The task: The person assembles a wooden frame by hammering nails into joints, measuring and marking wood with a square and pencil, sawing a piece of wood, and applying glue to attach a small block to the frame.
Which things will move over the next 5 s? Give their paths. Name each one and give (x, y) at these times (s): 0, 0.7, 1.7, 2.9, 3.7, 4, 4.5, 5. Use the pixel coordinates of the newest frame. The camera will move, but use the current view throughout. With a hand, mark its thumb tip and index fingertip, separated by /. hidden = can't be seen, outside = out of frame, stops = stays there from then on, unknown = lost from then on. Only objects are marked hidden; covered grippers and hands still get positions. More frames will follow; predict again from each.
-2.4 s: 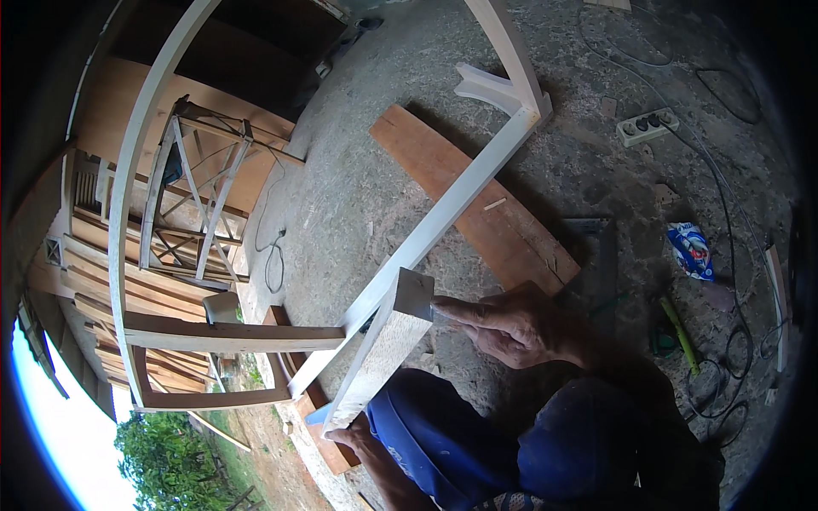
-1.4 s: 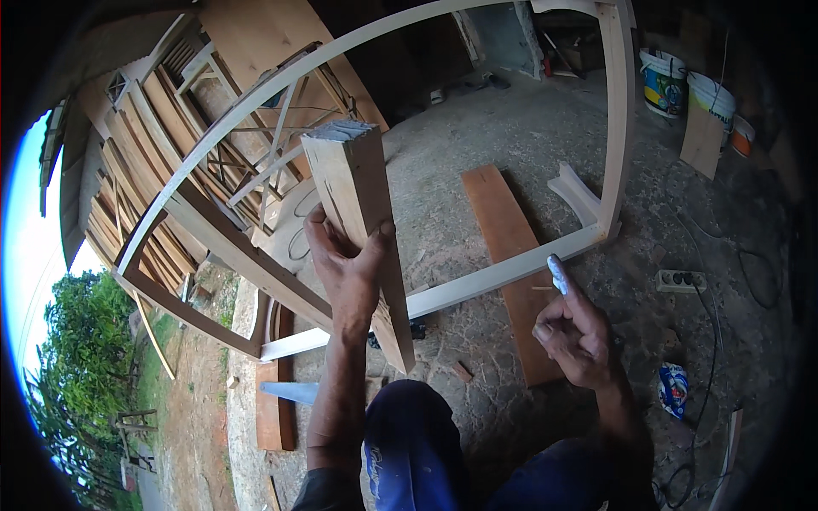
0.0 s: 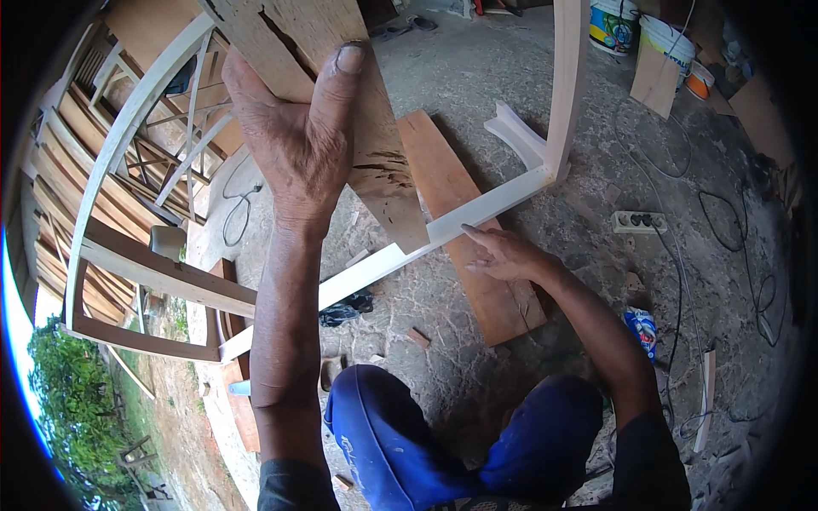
short wooden plank with dark cracks: (355, 125) (325, 118) (309, 121) (287, 86) (293, 88) (300, 83) (297, 88) (305, 87)
left hand: (355, 57)/(298, 36) (294, 56)/(271, 30) (258, 73)/(246, 55) (273, 15)/(262, 7) (278, 23)/(273, 15) (279, 23)/(270, 13) (236, 45)/(259, 24) (236, 46)/(258, 29)
right hand: (467, 263)/(460, 219) (378, 184)/(358, 127) (360, 185)/(350, 133) outside outside outside outside (286, 4)/outside

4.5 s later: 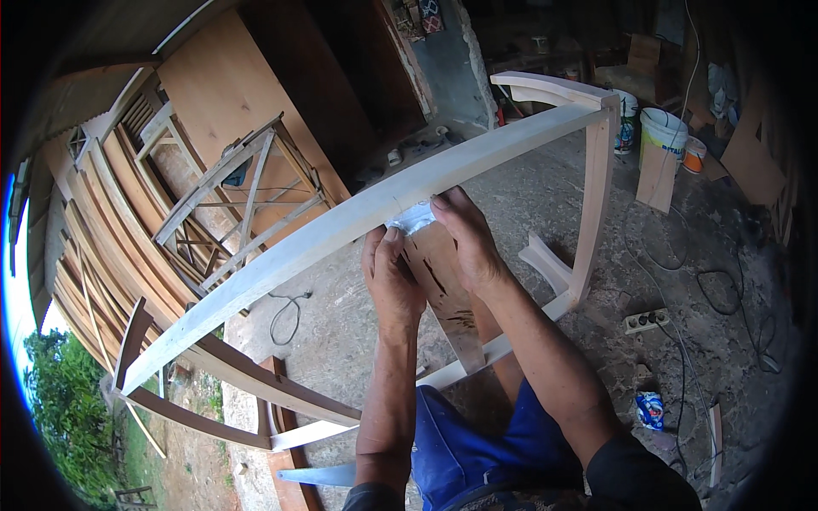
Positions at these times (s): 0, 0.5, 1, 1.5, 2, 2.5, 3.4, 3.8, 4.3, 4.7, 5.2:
short wooden plank with dark cracks: (441, 284) (443, 281) (438, 277) (438, 284) (437, 291) (431, 308) (443, 285) stops
hammer with green handle: (629, 458) (629, 458) (629, 458) (629, 458) (629, 458) (629, 458) (613, 379) (507, 277) (482, 238) (474, 232) (474, 235)
left hand: (388, 233)/(395, 206) (386, 232)/(394, 211) (374, 230)/(386, 225) (350, 228)/(372, 202) (405, 217)/(394, 196) (364, 209)/(355, 196) (434, 224)/(394, 209) (439, 223)/(386, 207) (436, 220)/(390, 206) (439, 217)/(391, 201) (436, 213)/(385, 200)
right hand: (436, 199)/(423, 177) (430, 207)/(425, 175) (421, 201)/(434, 166) (436, 202)/(432, 173) (501, 286)/(505, 263) (625, 448)/(639, 443) (610, 400)/(614, 389) (515, 308)/(509, 297) (490, 256)/(478, 245) (482, 246)/(469, 234) (483, 247)/(470, 240)

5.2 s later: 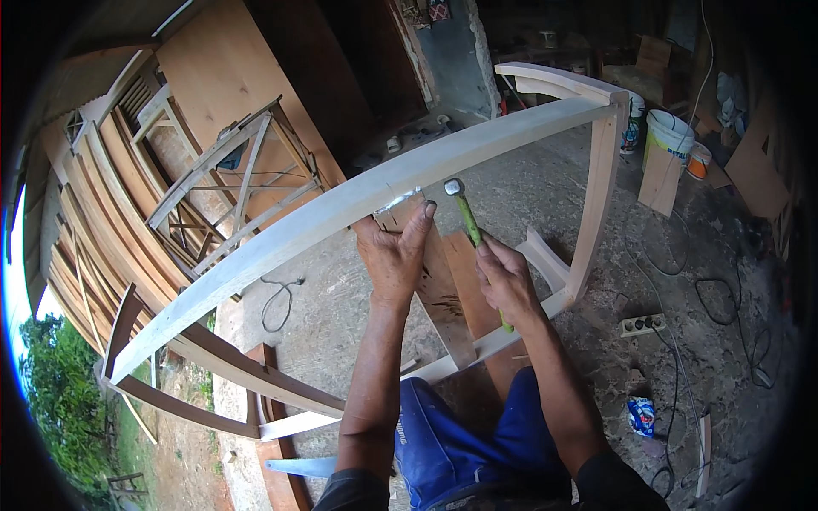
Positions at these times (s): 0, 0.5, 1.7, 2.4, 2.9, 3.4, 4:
short wooden plank with dark cracks: (436, 281) (435, 289) (435, 284) (434, 283) (433, 283) (422, 258) (419, 289)
hammer with green handle: (473, 231) (511, 299) (491, 361) (492, 242) (479, 244) (380, 308) (274, 274)
left hand: (433, 206)/(379, 189) (440, 220)/(395, 203) (436, 219)/(402, 209) (429, 228)/(385, 191) (427, 229)/(390, 197) (412, 291)/(415, 275) (295, 256)/(287, 233)
right hand: (482, 243)/(469, 235) (511, 313)/(512, 301) (491, 367)/(487, 364) (496, 271)/(495, 238) (490, 267)/(493, 232) (434, 329)/(436, 270) (404, 255)/(425, 184)

